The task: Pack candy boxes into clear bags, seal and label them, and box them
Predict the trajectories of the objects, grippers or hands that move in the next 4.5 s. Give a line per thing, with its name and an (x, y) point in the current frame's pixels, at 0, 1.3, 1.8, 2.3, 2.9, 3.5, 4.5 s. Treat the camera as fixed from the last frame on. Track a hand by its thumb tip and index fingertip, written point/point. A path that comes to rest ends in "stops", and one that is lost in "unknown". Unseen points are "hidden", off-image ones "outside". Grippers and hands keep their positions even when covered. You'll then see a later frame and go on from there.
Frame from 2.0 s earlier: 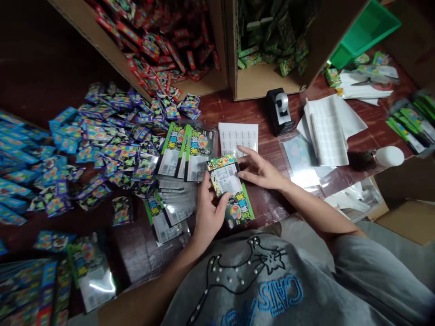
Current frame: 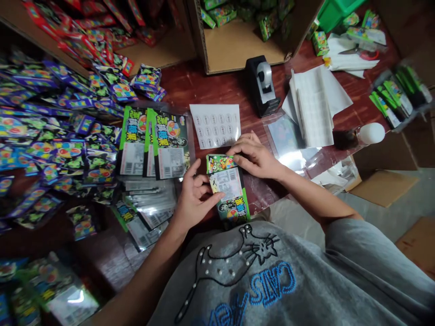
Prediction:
green and black printed candy bag: (230, 195) (232, 192) (233, 197) (241, 197) (227, 197) (231, 200) (226, 181)
green candy box: (222, 163) (225, 160) (225, 171) (245, 175) hidden hidden hidden
left hand: (224, 194)/(200, 161) (225, 194)/(210, 170) (226, 200)/(210, 177) (231, 201)/(216, 178) (215, 195)/(208, 180) (216, 180)/(215, 181) (211, 118)/(206, 108)
right hand: (235, 158)/(230, 158) (229, 170)/(223, 158) (234, 170)/(216, 169) (234, 172)/(228, 180) (237, 187)/(229, 168) (234, 181)/(232, 177) (227, 116)/(229, 107)

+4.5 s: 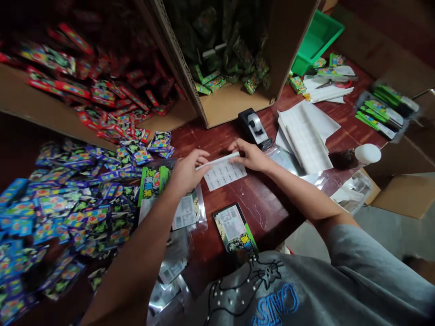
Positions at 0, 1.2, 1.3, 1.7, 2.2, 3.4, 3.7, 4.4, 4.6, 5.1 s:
green and black printed candy bag: (235, 230) (235, 230) (235, 230) (235, 234) (236, 253) outside outside outside outside outside
white label sheet: (224, 171) (215, 171) (214, 168) (231, 179) stops
left hand: (214, 164)/(209, 156) (197, 157)/(197, 167) (203, 163)/(197, 166) (222, 215)/(224, 213) (224, 225)/(221, 222) outside/(137, 320) outside outside/(145, 322) outside/(156, 321) (157, 321)/(157, 311)
right hand: (227, 160)/(229, 151) (224, 152)/(227, 154) (229, 155)/(231, 155) (234, 208)/(222, 197) (230, 216)/(211, 206) outside/(94, 325) outside/(99, 304) (156, 312)/(144, 246) (161, 317)/(143, 287) (160, 312)/(158, 301)

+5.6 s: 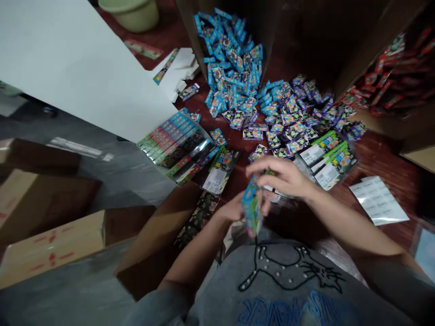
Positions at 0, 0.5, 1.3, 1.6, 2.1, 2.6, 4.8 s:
green and black printed candy bag: (253, 206) (225, 167) (224, 165) (226, 168) (223, 162) stops
green and black printed candy bag: (336, 166) (336, 166) (336, 166) (336, 166) (313, 200) (302, 209) (338, 215)
left hand: (265, 195)/(265, 194) (226, 164)/(218, 152) (231, 162)/(231, 151) (245, 156)/(245, 148) (343, 208)/(333, 201) (326, 209)/(319, 207) (373, 195)/(375, 178)
right hand: (262, 176)/(250, 168) (254, 147)/(253, 138) (301, 191)/(315, 171) (318, 189)/(315, 184) (352, 209)/(349, 187) (342, 199)/(343, 199) (352, 232)/(375, 217)

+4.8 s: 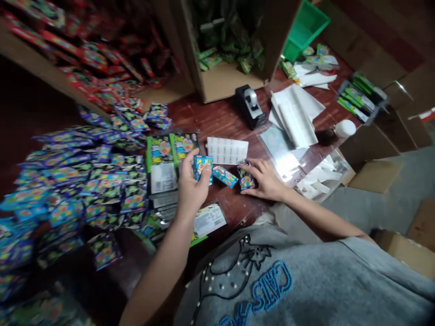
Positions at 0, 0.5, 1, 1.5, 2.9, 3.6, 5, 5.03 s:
green and black printed candy bag: (204, 224) (204, 224) (204, 224) (204, 224) (233, 210) (227, 212) (231, 206) (226, 210)
blue candy box: (203, 168) (250, 190) (253, 197) (252, 196) (251, 200) (247, 197) hidden hidden
purple candy box: (246, 178) (272, 172) (272, 182) (266, 187) (263, 200) (259, 199) hidden hidden
left hand: (213, 166)/(203, 151) (251, 184)/(240, 175) (258, 214)/(255, 183) (254, 205)/(250, 177) (238, 216)/(231, 194) (224, 227)/(217, 200) (223, 211)/(217, 184) (218, 204)/(213, 178)
right hand: (240, 196)/(239, 167) (267, 182)/(270, 155) (272, 207)/(269, 172) (266, 196)/(262, 173) (258, 216)/(245, 193) (253, 215)/(244, 191) (253, 188)/(246, 170) (252, 177)/(245, 159)

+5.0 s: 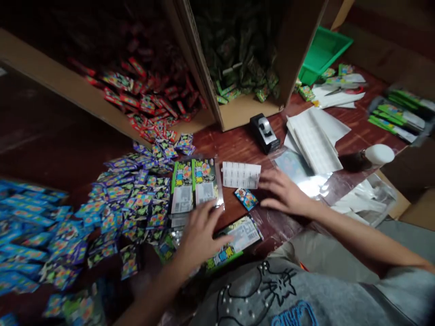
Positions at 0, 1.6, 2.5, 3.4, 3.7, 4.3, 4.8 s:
green and black printed candy bag: (231, 243) (231, 243) (231, 243) (231, 243) (243, 230) (250, 237) (251, 235)
red candy box: hidden hidden (274, 204) (277, 212) (273, 210) (265, 227) hidden
green candy box: hidden (288, 173) (295, 207) (289, 211) (286, 212) (275, 226) (267, 222)
green candy box: hidden (285, 163) (290, 175) stops
right hand: (262, 206)/(256, 187) (285, 197)/(291, 158) (291, 236)/(290, 201) (285, 228)/(275, 197) (279, 230)/(272, 201) (280, 247)/(264, 213) (275, 237)/(259, 210)

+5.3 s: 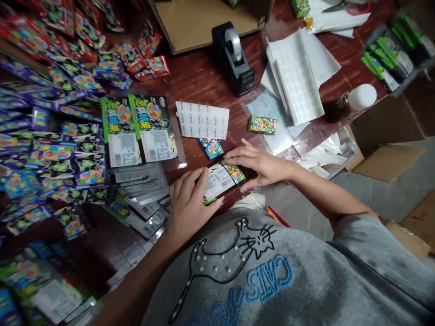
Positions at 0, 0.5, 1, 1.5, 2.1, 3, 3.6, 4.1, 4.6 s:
green and black printed candy bag: (216, 183) (196, 190) (175, 192) (164, 193) (158, 187) (155, 172) (157, 199) (144, 209) (166, 208)
green candy box: (234, 172) (197, 162) hidden hidden hidden hidden hidden hidden hidden
left hand: (217, 193)/(208, 166) (194, 182)/(181, 158) (155, 175)/(163, 172) (155, 174)/(157, 174) (158, 178)/(160, 178) (170, 135)/(170, 124) (163, 175)/(166, 171) (164, 184)/(154, 179) (169, 216)/(162, 211)
right hand: (238, 192)/(219, 162) (208, 166)/(199, 162) (185, 171)/(185, 165) (167, 171)/(175, 169) (175, 175)/(174, 173) (167, 123)/(180, 128) (169, 171)/(142, 153) (166, 178)/(144, 137) (178, 174)/(184, 128)

